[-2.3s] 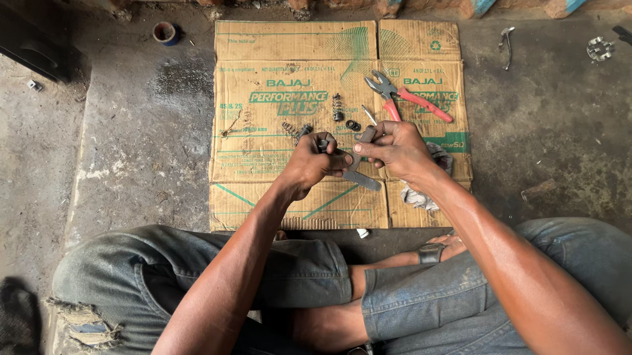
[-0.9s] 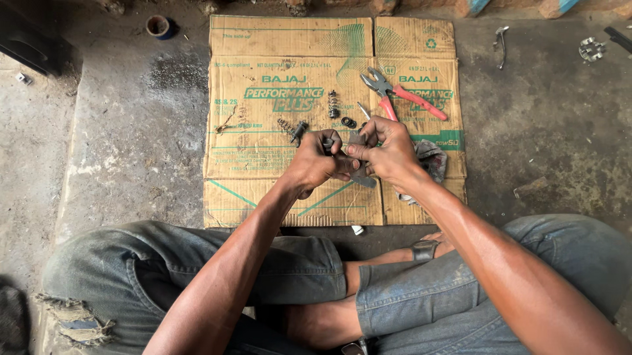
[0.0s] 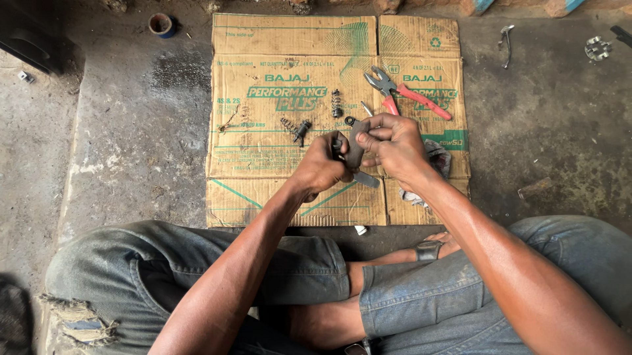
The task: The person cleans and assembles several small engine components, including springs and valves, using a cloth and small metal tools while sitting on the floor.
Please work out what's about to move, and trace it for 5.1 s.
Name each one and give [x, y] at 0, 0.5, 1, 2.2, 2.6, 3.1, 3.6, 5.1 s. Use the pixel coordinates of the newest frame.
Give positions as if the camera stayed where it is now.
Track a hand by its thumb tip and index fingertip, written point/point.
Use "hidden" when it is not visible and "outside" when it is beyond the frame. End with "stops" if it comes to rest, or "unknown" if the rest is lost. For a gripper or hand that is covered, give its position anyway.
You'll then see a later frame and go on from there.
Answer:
small metal cylinder housing: [338, 146] [332, 148] [337, 154] [337, 156] [344, 159] [344, 157] [346, 158] [327, 142]
rolled piece of sandpaper: [357, 144] [363, 136] [381, 134] [338, 152] [356, 157] [360, 146] [362, 145] [365, 129]
left hand: [350, 176]/[344, 152] [353, 157]/[338, 157] [343, 165]/[338, 161] [353, 168]/[343, 161] [353, 168]/[341, 166] [350, 164]/[343, 167] [349, 168]/[343, 169] [329, 151]/[330, 153]
right hand: [360, 137]/[359, 132] [367, 130]/[368, 125] [374, 128]/[375, 118] [342, 153]/[338, 147] [348, 150]/[346, 143] [346, 136]/[350, 137] [347, 131]/[356, 137] [350, 120]/[354, 127]

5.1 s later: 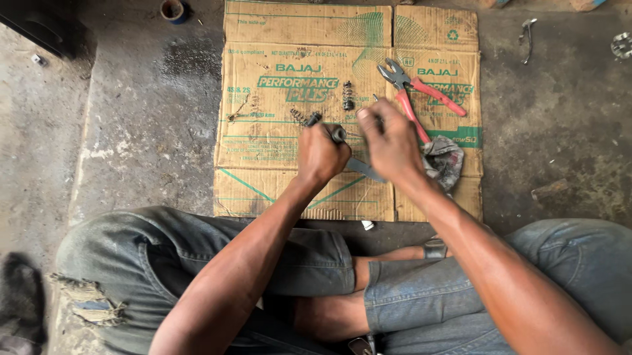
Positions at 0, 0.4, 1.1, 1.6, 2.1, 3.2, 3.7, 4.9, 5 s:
small metal cylinder housing: [337, 134] [331, 134] [347, 146] [343, 148] [350, 152] [340, 138] [348, 144] hidden hidden
rolled piece of sandpaper: [376, 121] hidden hidden [383, 116] hidden [373, 125] [360, 135] [344, 145] [343, 146]
left hand: [338, 143]/[339, 145] [333, 139]/[334, 139] [354, 160]/[350, 157] [343, 151]/[347, 154] [355, 157]/[351, 157] [363, 136]/[342, 156] [366, 152]/[356, 150] [362, 164]/[354, 169] [359, 161]/[354, 169]
right hand: [361, 112]/[365, 120] [358, 117]/[363, 124] [354, 120]/[360, 121] [375, 108]/[377, 117] [359, 118]/[363, 121] [363, 110]/[370, 124] [346, 130]/[345, 132] [342, 143]/[341, 144] [343, 145]/[341, 145]

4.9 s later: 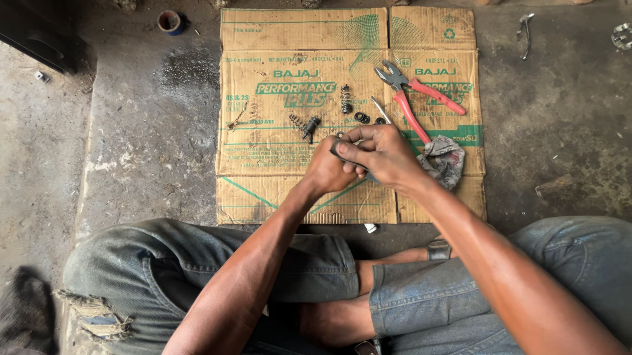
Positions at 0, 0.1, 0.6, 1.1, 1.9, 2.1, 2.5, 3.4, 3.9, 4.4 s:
small metal cylinder housing: hidden hidden hidden hidden hidden hidden hidden [345, 147] [346, 156] [354, 159]
rolled piece of sandpaper: [341, 150] [340, 151] [339, 153] [339, 149] [338, 149] [336, 148] [337, 153] [350, 135] [346, 141] [356, 136]
left hand: [361, 167]/[353, 173] [357, 164]/[352, 173] [357, 169]/[362, 170] [354, 166]/[366, 163] [358, 162]/[358, 163] [363, 170]/[361, 170] [368, 160]/[370, 167] [358, 151]/[349, 158] [355, 158]/[344, 164] [366, 160]/[357, 164]
right hand: [338, 148]/[338, 149] [339, 150]/[338, 150] [339, 152]/[334, 151] [340, 151]/[334, 151] [342, 149]/[334, 144] [339, 151]/[334, 141] [338, 155]/[332, 148] [349, 135]/[351, 133] [343, 143]/[356, 150] [354, 138]/[368, 155]

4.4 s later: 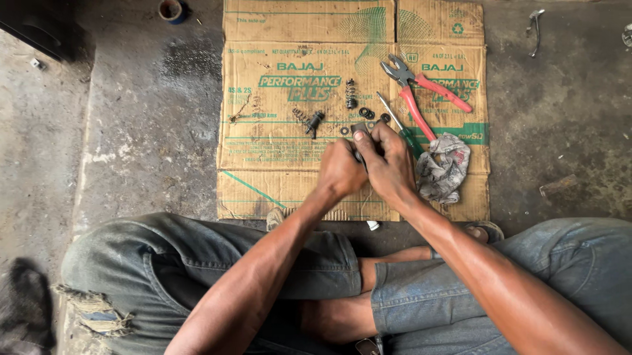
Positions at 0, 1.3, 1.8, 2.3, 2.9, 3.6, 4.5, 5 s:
rolled piece of sandpaper: [360, 132] [372, 135] [374, 127] [375, 127] [365, 133] [368, 136] stops
left hand: [370, 157]/[360, 161] [359, 165]/[356, 166] [366, 162]/[357, 162] [370, 154]/[358, 158] [371, 145]/[359, 157] [368, 162]/[363, 172] [363, 158]/[356, 160] [365, 155]/[355, 156]
right hand: [358, 134]/[372, 152] [363, 130]/[368, 154] [362, 120]/[366, 136] [359, 118]/[369, 141] [354, 128]/[365, 149] [358, 126]/[364, 156] stops

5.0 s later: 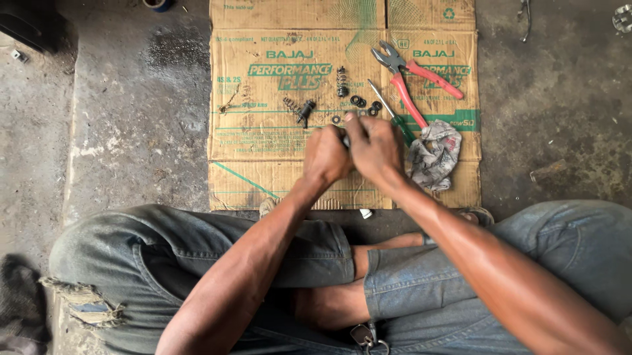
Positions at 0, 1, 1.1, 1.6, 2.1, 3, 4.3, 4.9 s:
small metal cylinder housing: [347, 141] [343, 138] [343, 141] [333, 133] [331, 130] hidden hidden [332, 124]
rolled piece of sandpaper: [359, 126] [362, 119] [377, 109] [363, 133] [359, 145] stops
dirty grey-white cloth: [434, 155] [434, 155] [434, 155] [434, 155] [428, 182] [344, 148] [354, 154] [426, 173]
left hand: [356, 146]/[347, 147] [358, 146]/[348, 152] [345, 150]/[338, 151] [341, 141]/[330, 145] [335, 138]/[328, 143] [362, 156]/[359, 133] [357, 161]/[349, 154] [357, 126]/[339, 136]
right hand: [350, 116]/[356, 142] [352, 108]/[355, 135] [362, 94]/[368, 126] [358, 135]/[375, 133] [419, 164]/[414, 135] [337, 142]/[335, 129] [356, 153]/[345, 149] [405, 153]/[402, 147]

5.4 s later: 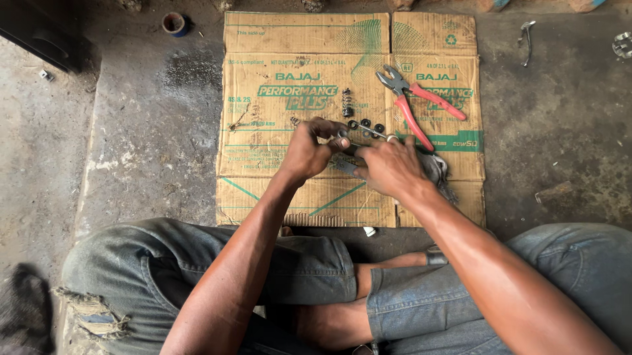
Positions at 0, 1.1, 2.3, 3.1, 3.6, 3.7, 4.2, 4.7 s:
rolled piece of sandpaper: [355, 158] [343, 133] hidden hidden hidden hidden [365, 128] hidden
left hand: [348, 143]/[346, 131] [345, 142]/[347, 134] [359, 141]/[350, 135] [357, 141]/[349, 135] [354, 139]/[345, 135] [358, 144]/[347, 138] stops
right hand: [357, 173]/[356, 157] [347, 143]/[345, 130] [376, 131]/[352, 128] [374, 130]/[349, 131] [375, 136]/[350, 136] [378, 127]/[353, 124] [385, 122]/[363, 113] [370, 128]/[354, 126]

